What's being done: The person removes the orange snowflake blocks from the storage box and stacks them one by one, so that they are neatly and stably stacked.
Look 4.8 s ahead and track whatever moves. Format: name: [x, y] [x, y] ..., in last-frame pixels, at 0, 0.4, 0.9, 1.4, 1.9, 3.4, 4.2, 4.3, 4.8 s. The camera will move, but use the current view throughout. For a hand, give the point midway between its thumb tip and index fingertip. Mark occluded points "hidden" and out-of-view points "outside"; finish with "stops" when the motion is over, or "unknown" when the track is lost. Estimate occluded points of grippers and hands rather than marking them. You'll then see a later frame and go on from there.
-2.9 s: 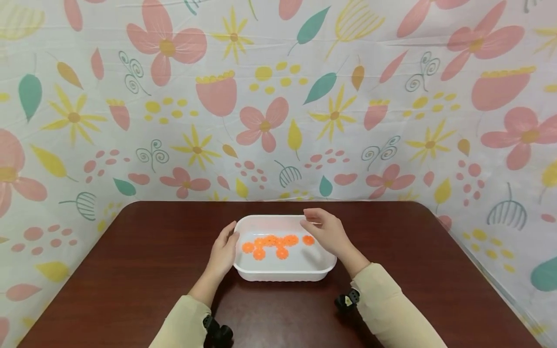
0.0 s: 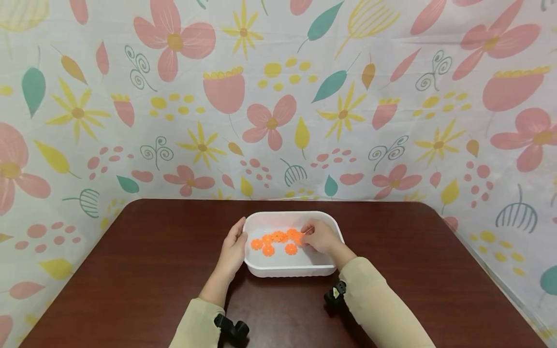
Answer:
orange snowflake block: [298, 238] [298, 233] [302, 229] [312, 224] [326, 220] [355, 231] [361, 238] stops
right hand: [311, 237] [311, 233] [314, 228] [323, 221] [338, 217] [368, 229] [376, 236] stops

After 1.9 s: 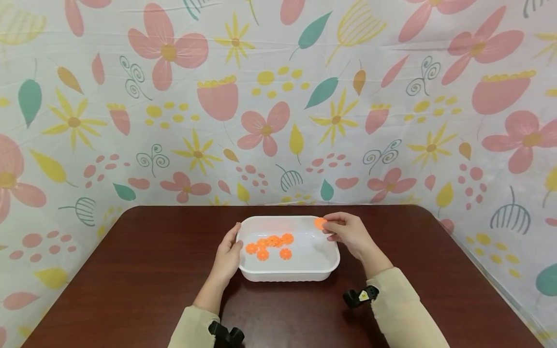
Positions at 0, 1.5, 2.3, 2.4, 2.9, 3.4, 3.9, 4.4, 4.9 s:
orange snowflake block: [321, 224] [350, 234] [357, 242] [357, 243] [357, 244] stops
right hand: [333, 221] [364, 233] [372, 239] [372, 240] [372, 242] [373, 244] [375, 245] [368, 230] [351, 221]

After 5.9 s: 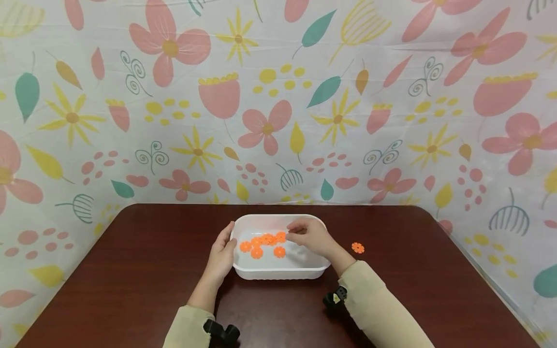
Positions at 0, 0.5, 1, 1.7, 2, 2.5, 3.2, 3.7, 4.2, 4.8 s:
orange snowflake block: [279, 251] [279, 251] [280, 251] [280, 252] [280, 254] [282, 253] [281, 251] [281, 248] [287, 241] [294, 231]
right hand: [296, 233] [288, 244] [288, 251] [289, 254] [290, 255] [291, 254] [291, 249] [292, 245] [296, 238] [305, 229]

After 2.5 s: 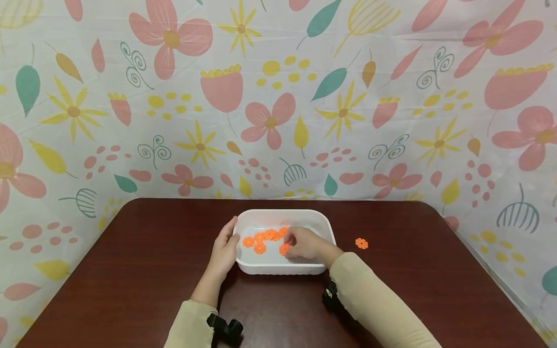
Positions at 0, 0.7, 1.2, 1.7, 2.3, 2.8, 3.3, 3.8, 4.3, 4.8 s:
orange snowflake block: [285, 249] [285, 247] [284, 244] [290, 237] [298, 227] [309, 222] [319, 220] [332, 224] [341, 225] [354, 225]
right hand: [294, 250] [295, 245] [296, 241] [299, 234] [308, 225] [320, 219] [331, 218] [344, 221] [353, 223] [365, 224]

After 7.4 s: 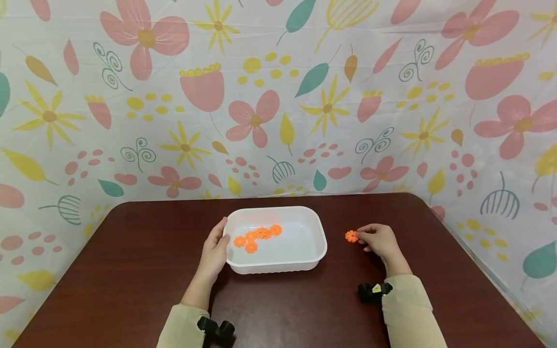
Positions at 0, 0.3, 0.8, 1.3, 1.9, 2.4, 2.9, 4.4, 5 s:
right hand: [365, 233] [365, 232] [362, 221] [344, 210] [321, 208] [304, 211] [291, 216] [283, 238] [285, 241]

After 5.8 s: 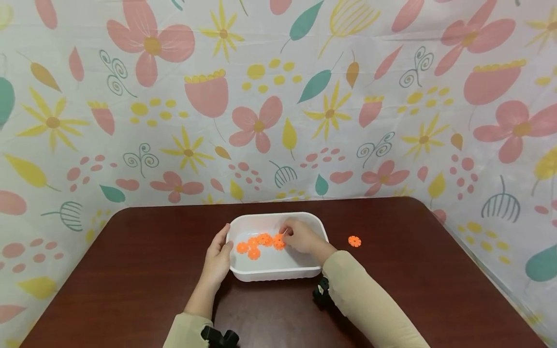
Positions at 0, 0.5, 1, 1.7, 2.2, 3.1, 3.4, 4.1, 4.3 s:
orange snowflake block: [280, 238] [278, 234] [283, 230] [295, 222] [306, 218] [327, 222] [333, 225] [349, 225] [353, 227]
right hand: [291, 236] [288, 231] [293, 227] [306, 219] [318, 215] [339, 220] [346, 222] [362, 223] [366, 226]

